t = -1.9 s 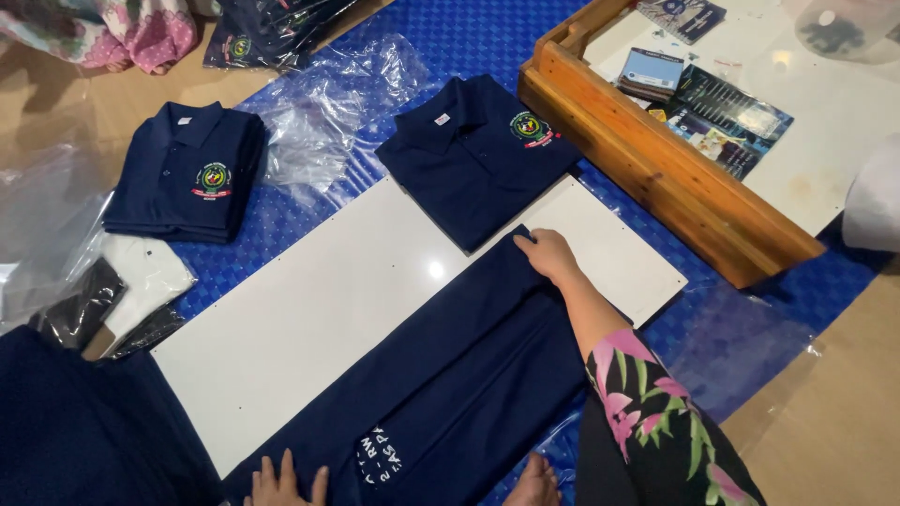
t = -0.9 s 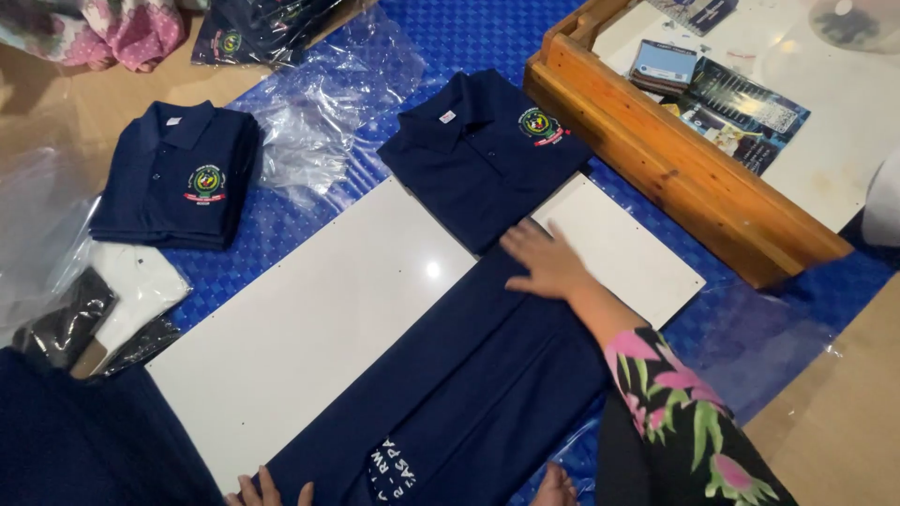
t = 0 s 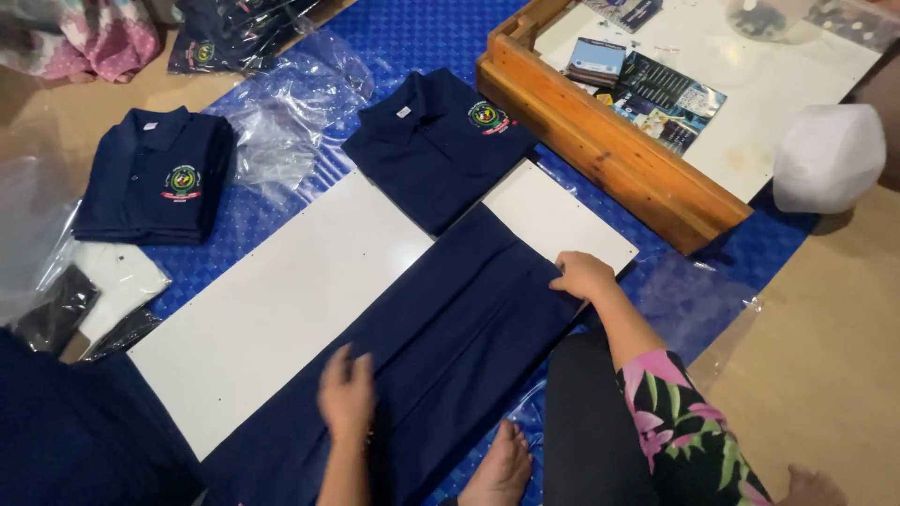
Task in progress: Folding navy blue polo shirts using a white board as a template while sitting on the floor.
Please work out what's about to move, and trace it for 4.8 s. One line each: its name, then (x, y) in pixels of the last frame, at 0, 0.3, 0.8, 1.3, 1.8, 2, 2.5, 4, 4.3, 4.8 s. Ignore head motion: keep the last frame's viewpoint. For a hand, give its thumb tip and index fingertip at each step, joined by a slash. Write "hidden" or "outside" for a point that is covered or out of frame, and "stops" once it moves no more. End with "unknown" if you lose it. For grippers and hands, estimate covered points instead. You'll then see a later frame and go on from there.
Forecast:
navy polo shirt with crest and white back lettering: (394, 382) (388, 375) (375, 397) (377, 396) (382, 396) (381, 399) (354, 423) (351, 388) (355, 389) (354, 403)
left hand: (364, 360)/(349, 349) (466, 279)/(460, 273) (452, 296)/(431, 289) (446, 308)/(428, 302) (508, 357)/(464, 300) (506, 359)/(463, 303) (468, 291)/(452, 299) (290, 487)/(311, 466) (301, 471)/(306, 472) outside/(309, 502)
right hand: (552, 286)/(559, 274) (532, 292)/(531, 263) (481, 326)/(472, 305) (452, 292)/(447, 258) (506, 316)/(518, 304) (527, 343)/(542, 329) (495, 388)/(481, 366) (433, 363)/(423, 358) (423, 368)/(435, 360) (444, 405)/(453, 398)

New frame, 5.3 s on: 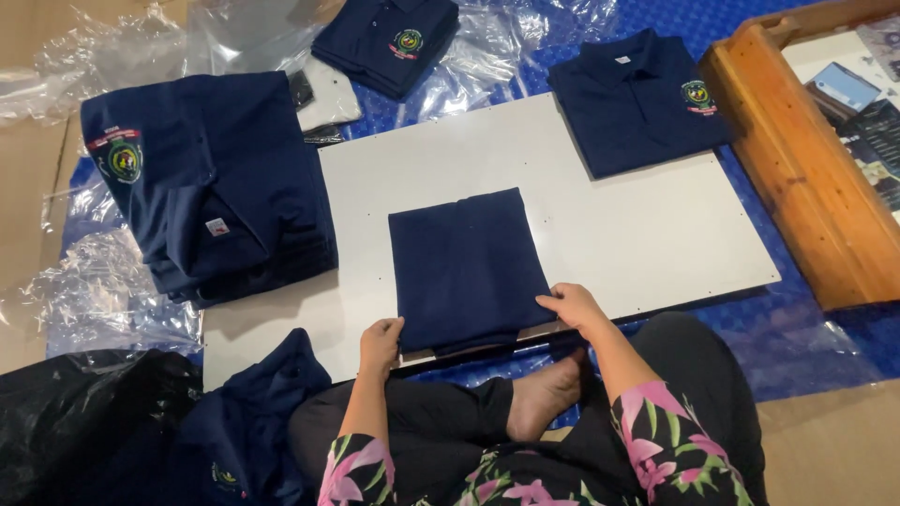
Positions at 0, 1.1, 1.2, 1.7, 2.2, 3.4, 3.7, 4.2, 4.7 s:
navy polo shirt with crest and white back lettering: (468, 273) (472, 292) (472, 292) (475, 293) (464, 274) (461, 271) (460, 273) (466, 265) (458, 249)
left hand: (403, 316)/(403, 322) (398, 298)/(394, 308) (383, 270)/(384, 277) (397, 227)/(401, 242) (383, 211)/(375, 219) (415, 321)/(406, 330) (396, 314)/(378, 303) (355, 245)/(361, 234) (400, 313)/(395, 315)
right hand: (538, 298)/(548, 305) (535, 265)/(546, 271) (537, 230)/(539, 239) (517, 196)/(521, 216) (517, 179)/(526, 184) (522, 296)/(536, 297) (536, 284)/(546, 267) (539, 204)/(539, 183) (530, 274)/(538, 268)

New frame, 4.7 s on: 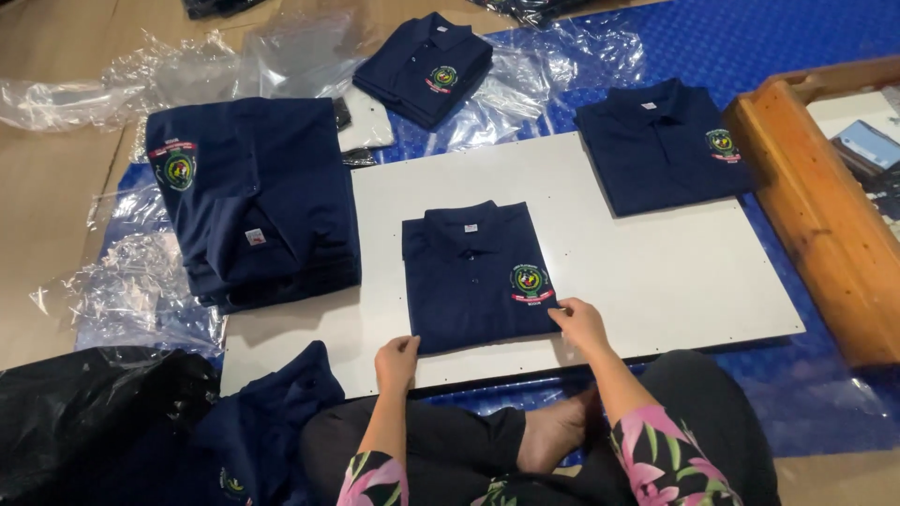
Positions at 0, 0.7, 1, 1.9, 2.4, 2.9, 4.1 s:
navy polo shirt with crest and white back lettering: (478, 278) (492, 297) (496, 306) (489, 301) (490, 301) (492, 301) (485, 297)
left hand: (417, 338)/(411, 339) (410, 345)/(408, 350) (434, 357)/(424, 353) (416, 252)/(415, 258) (420, 251)/(416, 259) (439, 273)/(437, 260) (470, 275)/(452, 252)
right hand: (548, 309)/(556, 303) (566, 329)/(578, 333) (562, 333)/(580, 335) (541, 228)/(544, 235) (542, 234)/(541, 226) (529, 249)/(526, 234) (502, 260)/(514, 234)

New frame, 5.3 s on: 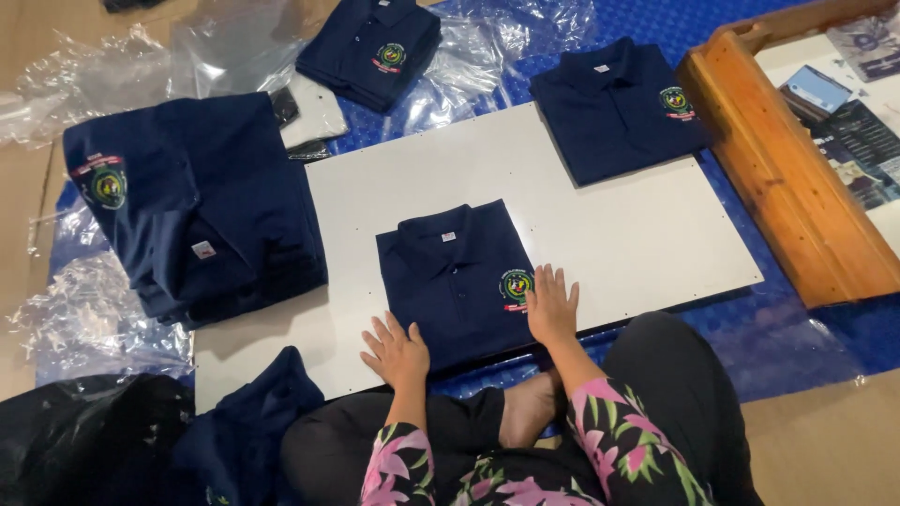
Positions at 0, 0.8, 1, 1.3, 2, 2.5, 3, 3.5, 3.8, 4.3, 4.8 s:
navy polo shirt with crest and white back lettering: (461, 288) (463, 292) (466, 292) (535, 223) (611, 106) (623, 96) (615, 105) stops
navy polo shirt with crest and sleeve flag patch: (246, 436) (246, 436) (246, 436) (246, 436) (246, 436) (246, 436) (246, 436) (246, 436) (246, 436) outside (274, 466)
left hand: (412, 324)/(387, 316) (402, 286)/(393, 294) (406, 273)/(410, 273) (476, 206)/(472, 196) (554, 169)/(540, 164) (597, 153)/(581, 157) (531, 216)/(521, 211) (354, 351)/(342, 340) (299, 445)/(254, 439) (255, 481)/(234, 469) (360, 417)/(307, 386)
right hand: (528, 289)/(539, 267) (508, 259)/(523, 257) (517, 253)/(520, 252) (588, 191)/(593, 184) (683, 127)/(699, 110) (694, 138)/(697, 134) (624, 193)/(646, 174) (413, 303)/(409, 277) (312, 399)/(296, 369) (290, 475)/(246, 449) (385, 298)/(379, 282)

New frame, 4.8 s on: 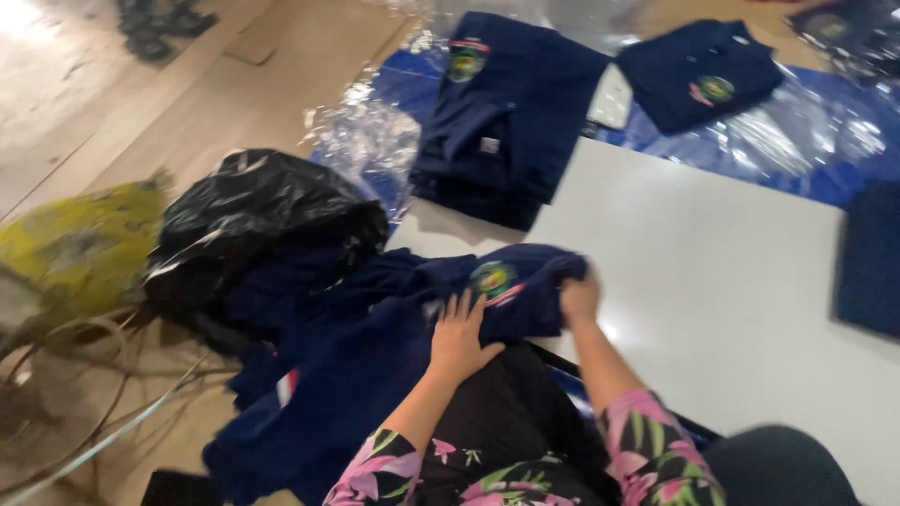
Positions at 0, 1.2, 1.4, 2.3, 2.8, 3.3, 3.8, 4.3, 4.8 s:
navy polo shirt with crest and sleeve flag patch: (408, 330) (595, 325) stops
left hand: (500, 348)/(482, 294) (586, 364)/(586, 357) (580, 343)/(586, 336) (587, 341)/(586, 342) (586, 343)/(586, 348) (585, 344)/(584, 344) (592, 343)/(593, 345) (594, 345)/(581, 332) (589, 347)/(577, 329)
right hand: (566, 279)/(570, 263) (669, 347)/(669, 327) (626, 340)/(633, 340) (599, 348)/(600, 346) (601, 345)/(597, 349) (594, 351)/(594, 349) (601, 349)/(601, 351) (596, 351)/(597, 352) (593, 354)/(595, 354)

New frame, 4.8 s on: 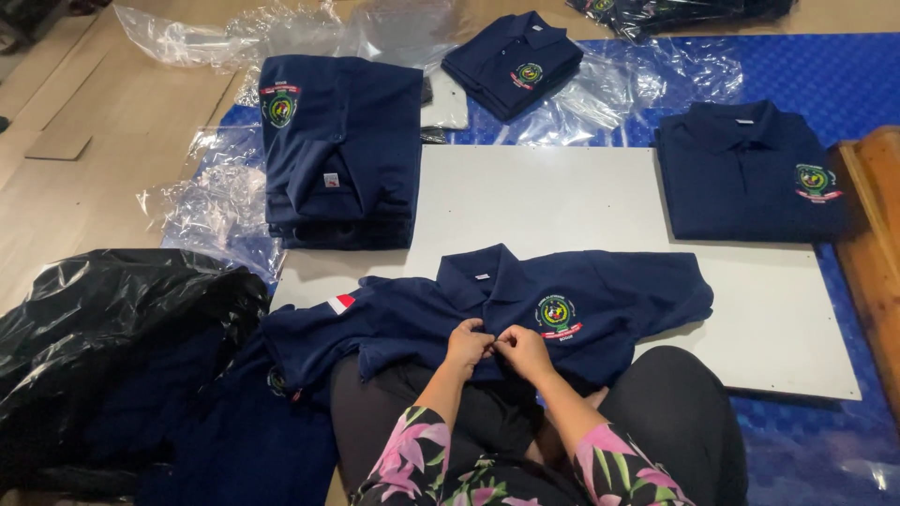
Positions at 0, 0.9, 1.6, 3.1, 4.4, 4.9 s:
left hand: (492, 338)/(480, 325) (494, 337)/(487, 336) (486, 334)/(489, 329) (489, 314)/(490, 313) stops
right hand: (497, 345)/(498, 343) (501, 336)/(499, 338) (501, 314)/(501, 310) (492, 310)/(494, 312) (485, 317)/(491, 318) (487, 319)/(489, 321)

